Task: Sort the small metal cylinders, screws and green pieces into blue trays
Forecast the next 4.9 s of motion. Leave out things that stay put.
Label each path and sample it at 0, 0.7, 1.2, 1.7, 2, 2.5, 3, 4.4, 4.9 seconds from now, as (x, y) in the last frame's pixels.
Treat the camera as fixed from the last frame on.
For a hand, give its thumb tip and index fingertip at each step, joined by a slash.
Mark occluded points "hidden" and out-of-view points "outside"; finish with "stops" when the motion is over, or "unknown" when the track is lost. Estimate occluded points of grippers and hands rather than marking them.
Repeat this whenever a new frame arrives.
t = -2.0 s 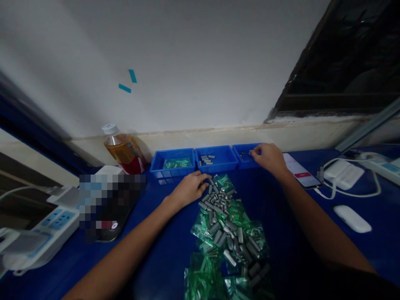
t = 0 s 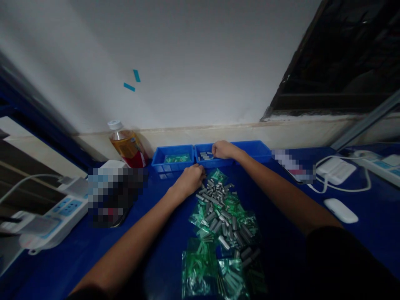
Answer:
small metal screw: hidden (203, 175) (204, 177) (203, 176) (240, 148) hidden hidden hidden hidden
small metal cylinder: hidden hidden hidden hidden hidden (199, 176) (200, 171) (215, 153) hidden
left hand: (204, 176)/(205, 176) (203, 175)/(203, 178) (205, 181)/(206, 178) (202, 177)/(203, 183) (197, 182)/(203, 178) (197, 176)/(200, 175) (200, 174)/(200, 170) (198, 181)/(196, 183) (198, 180)/(198, 181)
right hand: (215, 156)/(214, 156) (207, 180)/(203, 179) (207, 176)/(207, 181) (206, 179)/(205, 179) (240, 146)/(242, 149) (237, 144)/(238, 147) (203, 174)/(204, 173) (215, 154)/(216, 151) (211, 155)/(215, 156)

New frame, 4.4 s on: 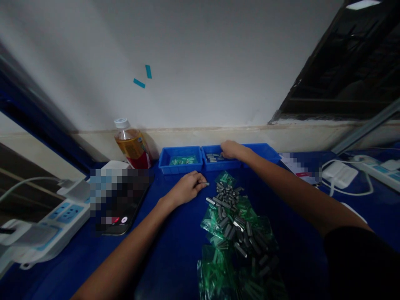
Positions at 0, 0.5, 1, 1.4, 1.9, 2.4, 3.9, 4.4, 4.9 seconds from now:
small metal cylinder: (207, 183) (207, 181) (209, 182) (209, 182) (206, 179) (206, 179) (207, 181) (209, 177) (222, 154)
left hand: (208, 184)/(206, 186) (208, 183)/(207, 184) (209, 183)/(208, 183) (208, 183)/(208, 183) (203, 175)/(204, 185) (204, 175)/(205, 187) (205, 177)/(204, 188) (207, 179)/(207, 180) (214, 198)/(213, 194)
right hand: (222, 156)/(223, 152) (219, 156)/(222, 157) (221, 155)/(220, 157) (221, 155)/(217, 156) (214, 185)/(212, 185) (212, 181)/(211, 180) (212, 185)/(210, 184) (211, 182)/(210, 179) (222, 155)/(225, 155)

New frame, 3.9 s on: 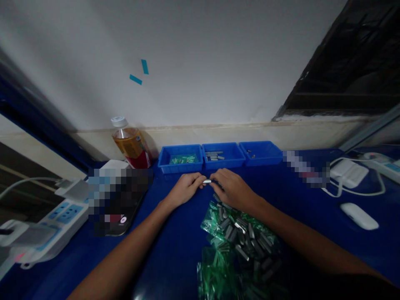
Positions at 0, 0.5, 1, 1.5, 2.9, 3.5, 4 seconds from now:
small metal cylinder: (207, 181) (209, 177) (223, 153) hidden hidden hidden hidden
small metal cylinder: hidden hidden (216, 196) (213, 183) hidden hidden hidden
left hand: (205, 177)/(204, 188) (207, 179)/(207, 180) (215, 198)/(213, 194) (212, 184)/(209, 186) (210, 192)/(212, 189) (219, 187)/(216, 187) (219, 188)/(219, 186)
right hand: (213, 185)/(210, 185) (211, 182)/(210, 179) (223, 154)/(226, 154) (221, 153)/(226, 151) (226, 149)/(226, 150) (229, 194)/(225, 184) (236, 180)/(234, 182)

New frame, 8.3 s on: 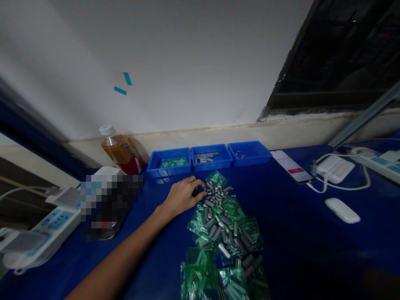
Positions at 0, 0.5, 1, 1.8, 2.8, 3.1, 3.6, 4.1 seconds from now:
small metal screw: hidden hidden hidden hidden hidden (206, 187) (213, 156) (221, 148)
left hand: (205, 193)/(204, 188) (200, 190)/(204, 187) (201, 186)/(203, 185) (204, 196)/(206, 193) (205, 190)/(210, 189) (204, 188)/(205, 188) (215, 158)/(210, 149) (212, 163)/(212, 163)

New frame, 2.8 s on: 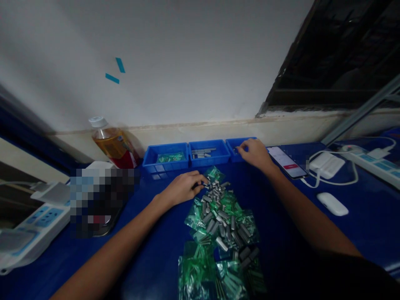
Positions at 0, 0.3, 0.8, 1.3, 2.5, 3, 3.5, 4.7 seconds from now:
small metal screw: hidden (204, 183) (212, 151) (220, 143) hidden hidden hidden hidden
small metal screw: hidden hidden hidden hidden hidden hidden (206, 162) (244, 148)
left hand: (203, 186)/(208, 185) (202, 184)/(203, 184) (214, 153)/(208, 145) (211, 158)/(210, 158) (208, 178)/(209, 179) (202, 176)/(199, 179) (204, 161)/(206, 165) (213, 185)/(216, 185)
right hand: (237, 148)/(240, 151) (240, 145)/(244, 148) (215, 157)/(212, 157) (223, 144)/(223, 148) (216, 175)/(218, 178) (209, 177)/(212, 178) (209, 166)/(209, 167) (244, 146)/(246, 150)

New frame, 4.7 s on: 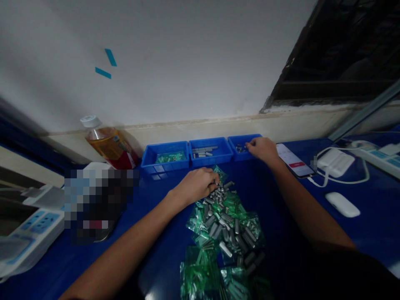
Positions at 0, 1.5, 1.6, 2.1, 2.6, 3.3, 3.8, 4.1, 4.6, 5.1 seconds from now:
small metal screw: hidden (212, 157) (213, 156) (243, 145) hidden hidden hidden hidden hidden hidden
small metal screw: hidden hidden hidden hidden (211, 159) (212, 154) (215, 153) (213, 154) (246, 145) hidden
left hand: (216, 186)/(218, 185) (211, 156)/(213, 162) (212, 158)/(215, 163) (218, 184)/(223, 185) (211, 161)/(212, 167) (212, 153)/(213, 160) (213, 158)/(215, 155) (212, 153)/(212, 161) (208, 190)/(208, 190) (213, 171)/(213, 171)
right hand: (247, 144)/(250, 148) (216, 161)/(212, 160) (219, 155)/(216, 156) (242, 144)/(245, 148) (215, 163)/(210, 162) (215, 160)/(211, 156) (217, 155)/(216, 162) (216, 161)/(213, 158) (246, 144)/(246, 146) (241, 142)/(239, 144)

